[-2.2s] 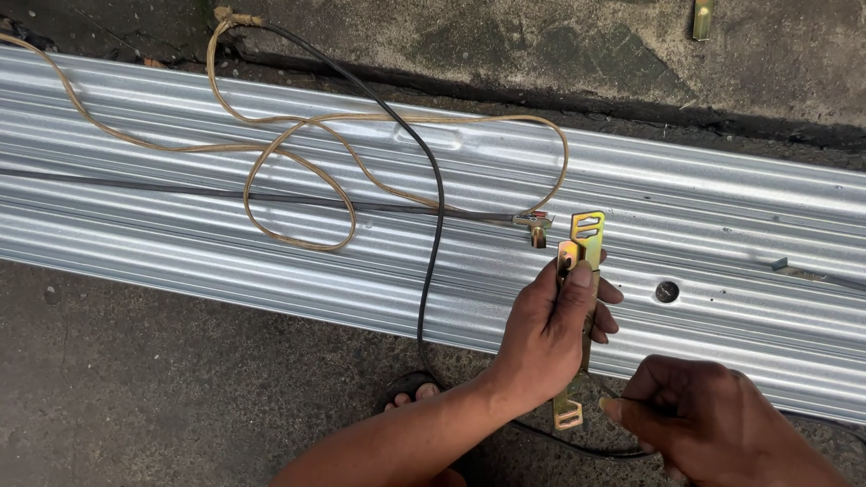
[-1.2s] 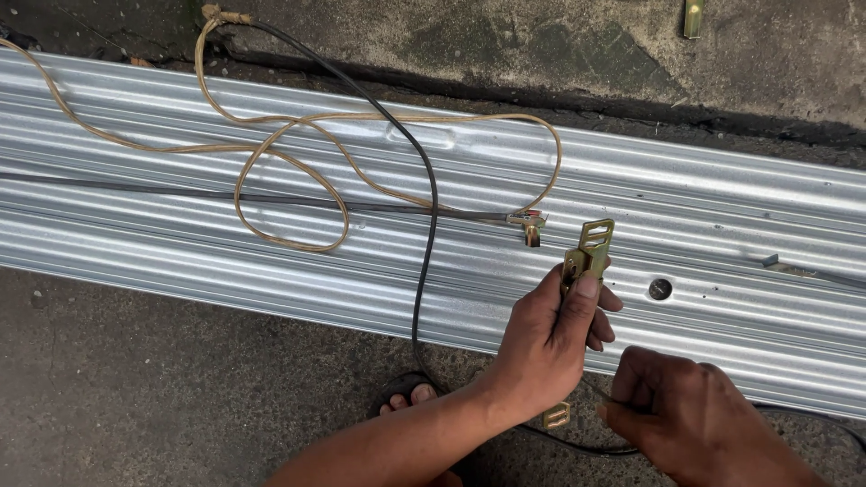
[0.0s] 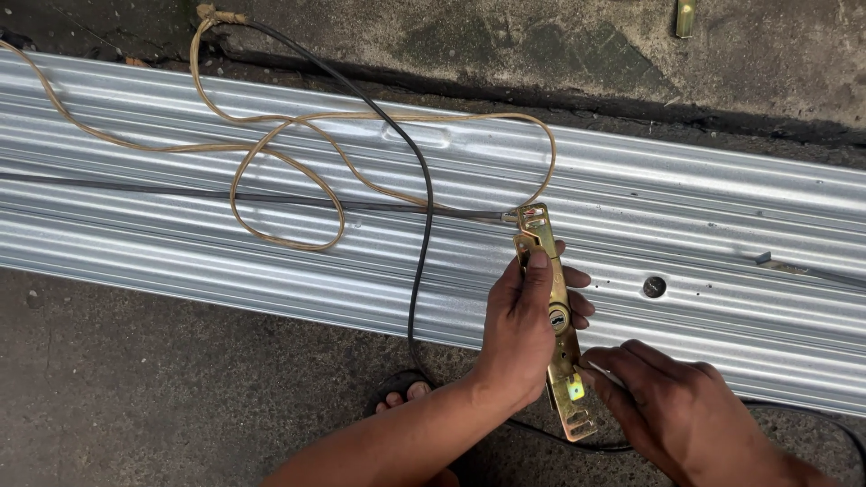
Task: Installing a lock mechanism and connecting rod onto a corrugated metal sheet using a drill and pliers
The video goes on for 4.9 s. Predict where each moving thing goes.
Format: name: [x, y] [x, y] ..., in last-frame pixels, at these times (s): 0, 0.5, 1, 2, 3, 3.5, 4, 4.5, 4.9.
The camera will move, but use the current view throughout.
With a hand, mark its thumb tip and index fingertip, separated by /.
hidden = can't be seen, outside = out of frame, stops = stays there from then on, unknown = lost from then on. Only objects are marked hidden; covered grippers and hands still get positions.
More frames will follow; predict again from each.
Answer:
brass lock body with slotted arms: [558, 322] [557, 331] [545, 309] [508, 285] [468, 301] [474, 305] [492, 271] [496, 282] [475, 282]
brass cover plate with holes: [555, 325] [555, 334] [543, 312] [504, 288] [464, 305] [470, 308] [487, 276] [489, 287] [471, 282]
thin metal rod tool: [595, 368] [589, 409] [615, 351] [585, 364] [563, 337] [550, 340] [550, 357] [539, 358] [502, 303]
left hand: [539, 254]/[567, 250] [552, 265]/[578, 268] [527, 247]/[552, 246] [481, 227]/[500, 233] [481, 242]/[497, 258] [491, 270]/[507, 269] [500, 288]/[495, 258] [499, 315]/[504, 264] [472, 263]/[477, 239]
right hand: [596, 383]/[584, 357] [610, 394]/[580, 380] [573, 359]/[579, 370] [537, 293]/[525, 311] [516, 267]/[512, 268] [498, 274]/[493, 269] [517, 274]/[509, 274] [521, 270]/[508, 284] [453, 331]/[470, 315]

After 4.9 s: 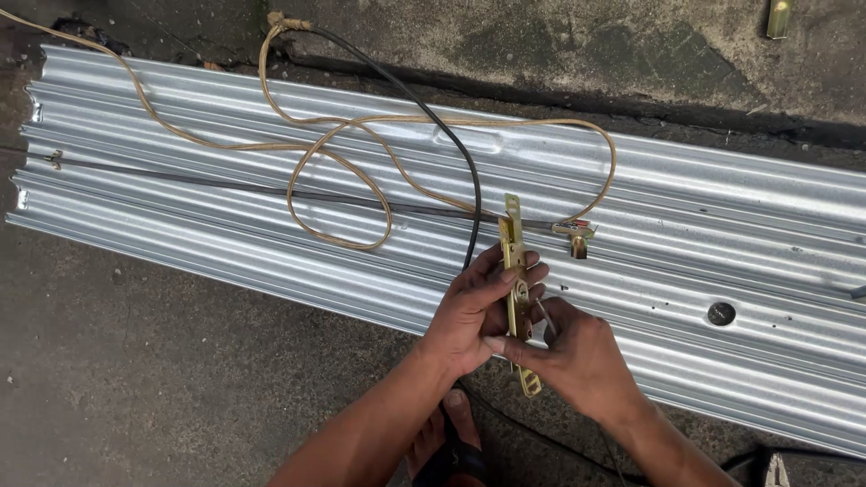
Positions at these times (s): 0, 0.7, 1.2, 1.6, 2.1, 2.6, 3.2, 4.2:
brass lock body with slotted arms: [518, 294] [512, 286] [509, 269] [506, 261] [502, 242] [506, 244] [558, 251] [551, 252]
brass cover plate with holes: [514, 294] [508, 284] [507, 267] [504, 261] [500, 245] [484, 248] [486, 256] [488, 265]
thin metal rod tool: [545, 318] [573, 319] [597, 304] [597, 295] [596, 305] [593, 327] [637, 296] [640, 320]
left hand: [516, 275]/[523, 250] [465, 247]/[519, 230] [461, 225]/[508, 204] [467, 219]/[506, 196] [457, 205]/[499, 177] [452, 201]/[512, 177] [453, 198]/[512, 183] [515, 252]/[518, 217]
right hand: [492, 343]/[511, 327] [523, 352]/[538, 322] [536, 320]/[545, 297] [530, 321]/[533, 303] [524, 298]/[541, 260] [528, 305]/[532, 279] [587, 311]/[576, 282] [609, 290]/[590, 270]

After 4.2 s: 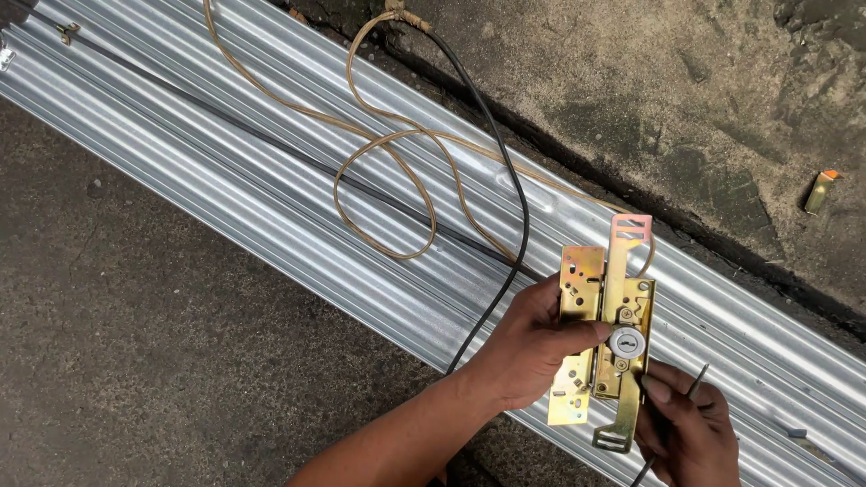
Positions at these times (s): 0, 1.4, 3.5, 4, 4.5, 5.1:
brass lock body with slotted arms: [626, 338] [607, 343] [548, 319] stops
brass cover plate with holes: [575, 334] [560, 340] [586, 383] [514, 337] [516, 345] [540, 356]
thin metal rod tool: [673, 419] [662, 425] hidden [613, 419] [596, 369] [628, 388]
left hand: [612, 333]/[618, 300] [606, 358]/[598, 297] [593, 407]/[657, 325] [537, 323]/[555, 296] [543, 329]/[556, 308] [565, 352]/[582, 333]
right hand: [652, 384]/[630, 357] [629, 389]/[617, 354] unknown

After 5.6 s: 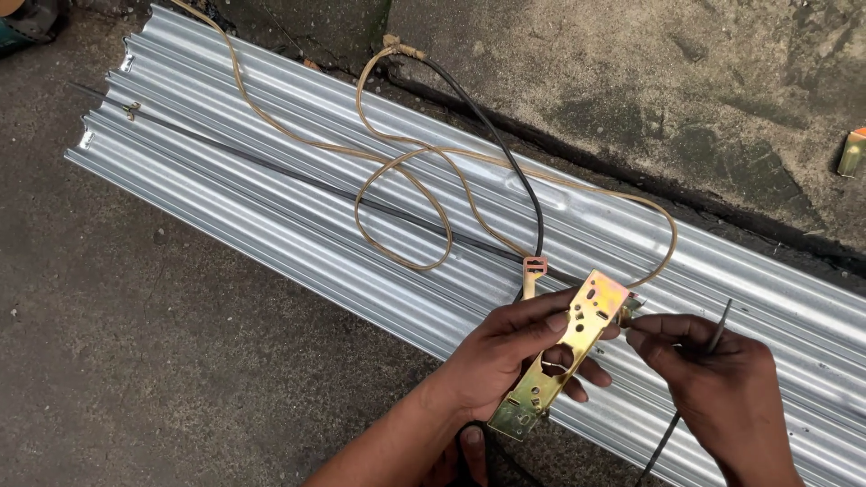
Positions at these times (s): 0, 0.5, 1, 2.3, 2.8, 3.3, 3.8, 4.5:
brass cover plate with holes: [558, 354] [613, 356] [624, 367] [639, 367] [638, 358] [641, 375] [651, 381] [636, 382]
thin metal rod tool: [687, 392] [703, 419] [701, 419] [737, 425] [718, 410] [717, 429] [728, 434] [726, 431]
left hand: [568, 321]/[605, 294] [610, 374]/[626, 328] [616, 390]/[636, 347] [626, 411]/[647, 354] [624, 415]/[640, 352] [626, 417]/[649, 363] [637, 410]/[662, 367] [635, 416]/[654, 358]
right hand: [634, 338]/[632, 328] [638, 361]/[651, 345] [639, 377]/[654, 356] [655, 365]/[672, 358] [670, 357]/[653, 374] [666, 378]/[657, 380] [684, 385]/[669, 386] [674, 365]/[689, 363]

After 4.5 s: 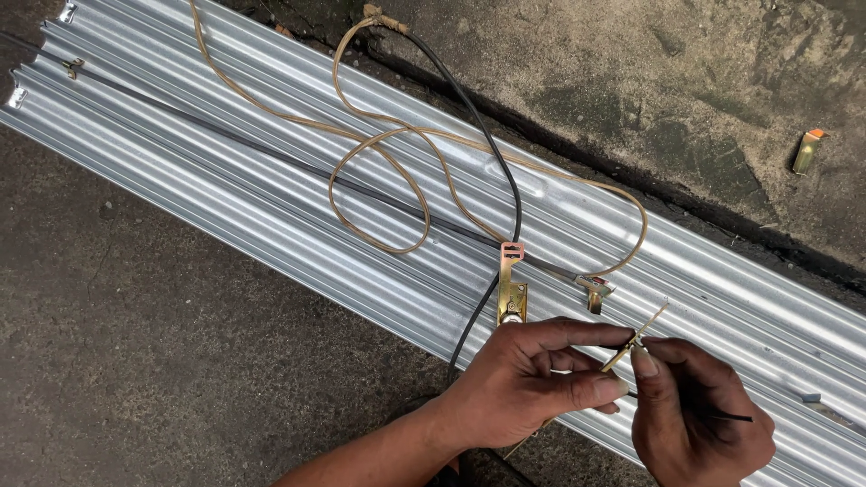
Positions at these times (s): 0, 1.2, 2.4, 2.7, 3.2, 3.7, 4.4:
brass cover plate with holes: [612, 363] [567, 355] [592, 351] [572, 350] [533, 369] [535, 378] [508, 354]
thin metal rod tool: [690, 409] [674, 367] [607, 334] [592, 327] [639, 395] stops
left hand: [612, 395]/[630, 339] [580, 345]/[598, 306] [569, 360]/[543, 363] [561, 357]/[531, 358] [519, 370]/[502, 372] [527, 374]/[497, 379] [508, 370]/[500, 368]
right hand: [646, 347]/[660, 344] [638, 343]/[662, 339] [588, 371]/[591, 332] [587, 369]/[580, 354] [537, 374]/[534, 368] [542, 381]/[545, 377] [720, 344]/[723, 342]

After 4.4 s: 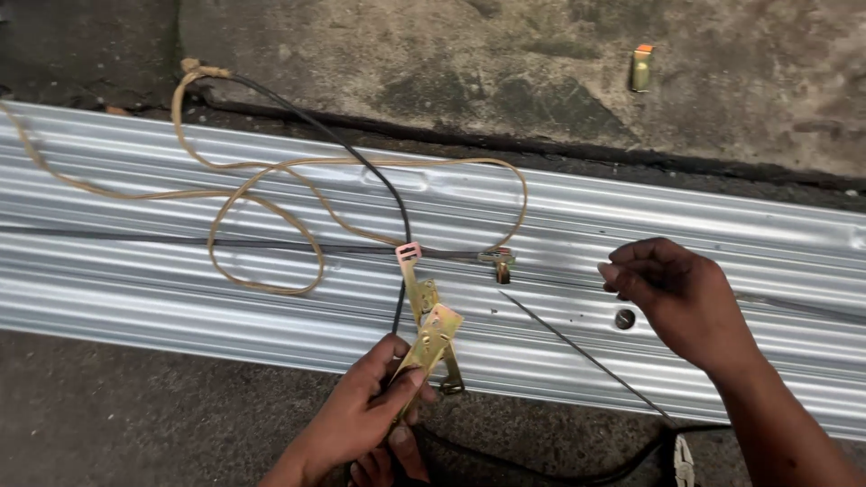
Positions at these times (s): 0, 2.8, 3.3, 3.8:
brass cover plate with holes: [422, 354] [482, 345] [477, 347] [478, 353]
left hand: [424, 370]/[419, 371] [433, 372]/[453, 321] [440, 364]/[442, 331] [446, 385]/[445, 335]

